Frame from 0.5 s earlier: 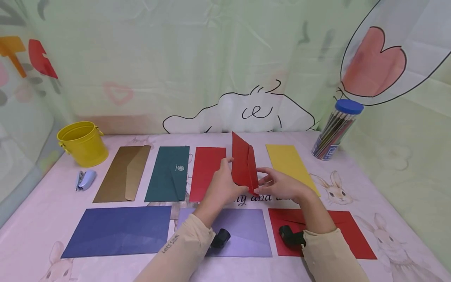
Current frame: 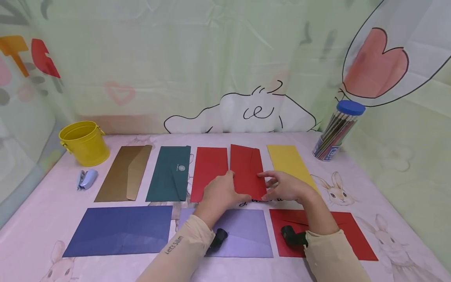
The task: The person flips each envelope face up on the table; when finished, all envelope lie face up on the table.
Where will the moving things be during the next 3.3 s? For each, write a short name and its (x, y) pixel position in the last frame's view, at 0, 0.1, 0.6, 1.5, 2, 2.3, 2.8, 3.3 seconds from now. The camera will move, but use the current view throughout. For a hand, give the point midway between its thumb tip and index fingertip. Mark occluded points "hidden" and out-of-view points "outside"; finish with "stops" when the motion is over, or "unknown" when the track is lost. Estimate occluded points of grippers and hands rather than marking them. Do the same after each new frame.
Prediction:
left hand: (251, 186) (251, 188) (251, 193) (273, 193) (305, 198) (303, 199) (306, 183) unknown
right hand: (269, 187) (270, 188) (273, 190) (298, 184) (316, 186) (317, 190) (320, 167) unknown

